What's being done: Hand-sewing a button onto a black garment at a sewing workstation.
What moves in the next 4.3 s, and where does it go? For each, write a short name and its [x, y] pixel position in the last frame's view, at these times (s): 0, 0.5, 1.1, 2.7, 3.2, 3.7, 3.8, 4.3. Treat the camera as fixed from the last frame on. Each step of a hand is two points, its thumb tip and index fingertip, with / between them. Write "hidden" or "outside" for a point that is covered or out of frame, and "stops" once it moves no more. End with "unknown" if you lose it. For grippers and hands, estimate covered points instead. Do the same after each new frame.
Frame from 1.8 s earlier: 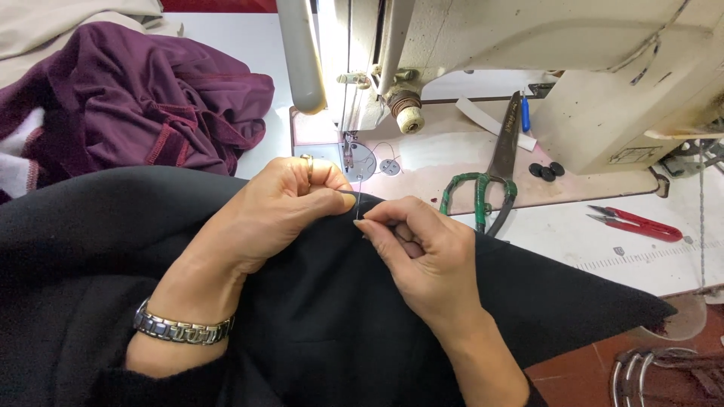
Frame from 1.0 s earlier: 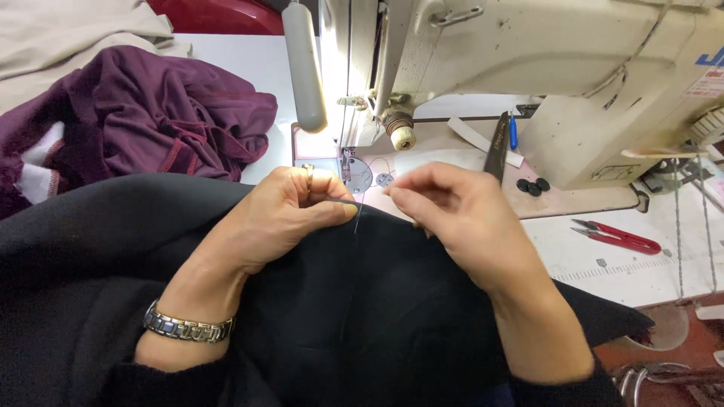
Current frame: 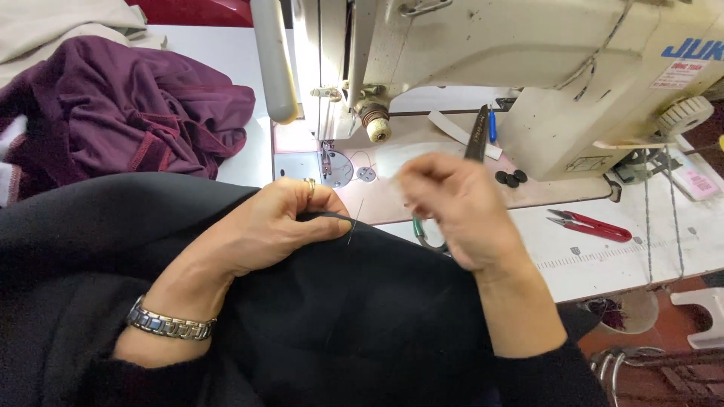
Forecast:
black garment: [300, 300] [300, 303] [298, 305] [295, 304] [302, 306] [342, 289] [350, 287] [353, 289]
left hand: [352, 225]/[342, 240] [352, 232]/[343, 242] [356, 229]/[343, 241] [347, 224]/[342, 241] [362, 236]/[352, 241] [396, 251]/[384, 255] [393, 251]/[382, 259] [390, 253]/[376, 256]
right hand: [404, 182]/[402, 175] [357, 221]/[354, 222] [359, 218]/[359, 210] unknown

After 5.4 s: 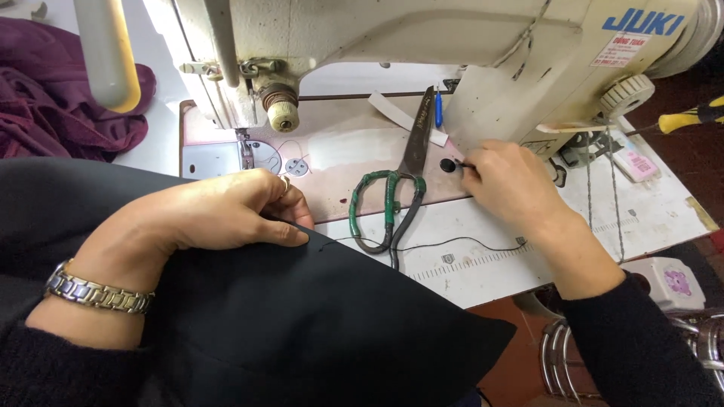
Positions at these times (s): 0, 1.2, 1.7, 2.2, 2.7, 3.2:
black garment: [243, 303] [238, 309] [243, 309] [234, 309] stops
black button: hidden [330, 220] [305, 204] [322, 227] [326, 233] [334, 227]
hand needle with black thread: hidden hidden [450, 184] [338, 225] [321, 234] [324, 232]
left hand: [308, 238]/[303, 242] [326, 227]/[312, 228] [302, 198]/[290, 208] [309, 228]/[304, 233] [311, 233]/[310, 237] [317, 231]/[314, 232]
right hand: [468, 171]/[476, 175] [343, 220]/[335, 236] [450, 194]/[444, 152] [361, 220]/[350, 218] [337, 233]/[324, 232] [334, 234]/[323, 219]

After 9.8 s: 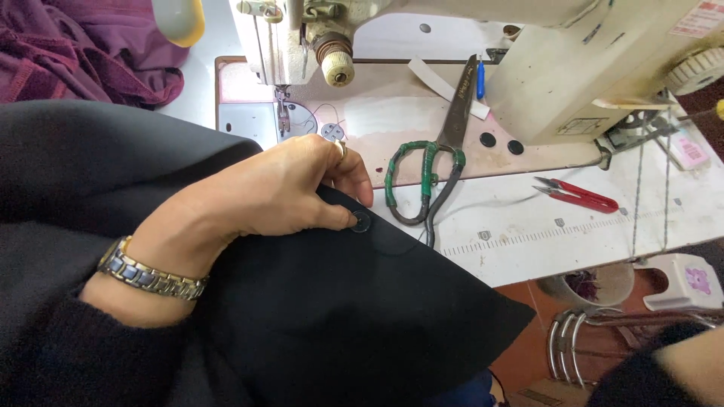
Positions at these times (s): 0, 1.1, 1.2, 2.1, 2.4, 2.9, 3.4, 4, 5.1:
black garment: [277, 277] [270, 290] [269, 290] [268, 295] [267, 295] [264, 291] [267, 286] [268, 291] [276, 288]
hand needle with black thread: hidden [369, 238] [368, 237] [370, 238] [367, 239] [371, 237] [372, 234] hidden [468, 179]
left hand: [351, 223]/[364, 211] [346, 227]/[363, 208] [343, 227]/[362, 208] [346, 235]/[348, 202] [342, 231]/[345, 204] [348, 231]/[333, 212] [353, 232]/[327, 215] [361, 225]/[328, 197] [354, 228]/[320, 199]

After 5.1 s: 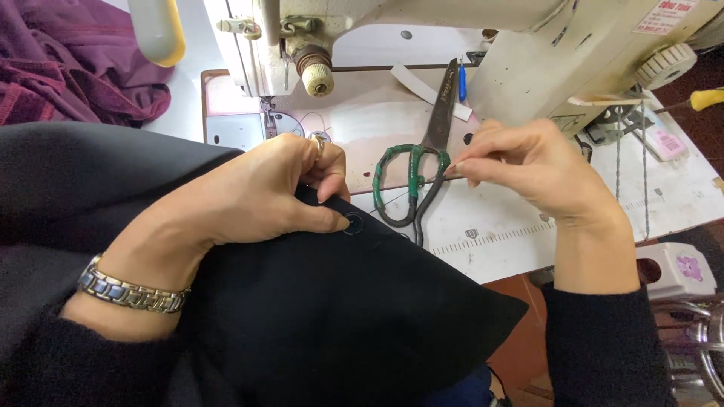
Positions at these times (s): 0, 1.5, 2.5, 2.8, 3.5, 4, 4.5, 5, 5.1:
hand needle with black thread: [450, 173] hidden [362, 207] stops
left hand: [343, 224]/[308, 198] [340, 222]/[318, 191] [342, 220]/[338, 225] [343, 222]/[342, 226] stops

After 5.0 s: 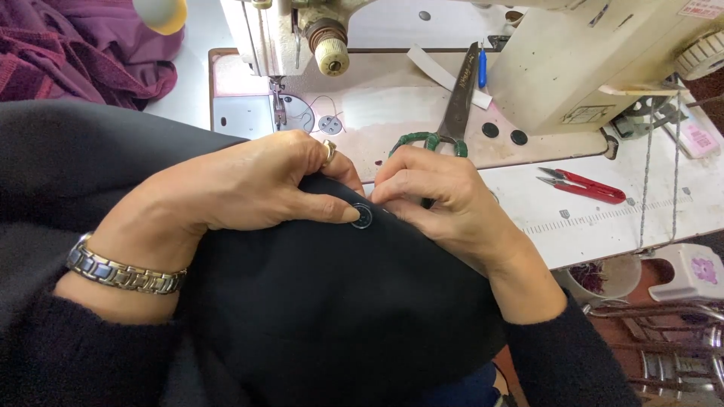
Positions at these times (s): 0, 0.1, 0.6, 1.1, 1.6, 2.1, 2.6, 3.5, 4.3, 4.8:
black garment: [274, 275] [274, 275] [273, 275] [274, 275] [274, 276] [274, 276] [276, 276] [274, 275] [269, 285] [271, 291]
hand needle with black thread: [370, 201] [370, 201] [369, 202] [370, 202] [369, 204] [371, 204] [369, 205] [370, 207] [358, 217] [352, 221]
left hand: [358, 215]/[356, 221] [358, 215]/[353, 221] [356, 216]/[356, 217] [357, 216]/[359, 211] [358, 218]/[364, 212] [358, 216]/[365, 213] [357, 217]/[366, 210] [358, 215]/[357, 219] [348, 206]/[349, 218] [350, 221]/[352, 199]
right hand: [377, 198]/[374, 205] [379, 197]/[376, 205] [378, 200]/[374, 205] [379, 198]/[373, 204] [376, 201]/[372, 204] [377, 200]/[375, 205] [375, 204]/[368, 207] [379, 204]/[380, 209] [361, 218]/[367, 219] [362, 216]/[364, 221]

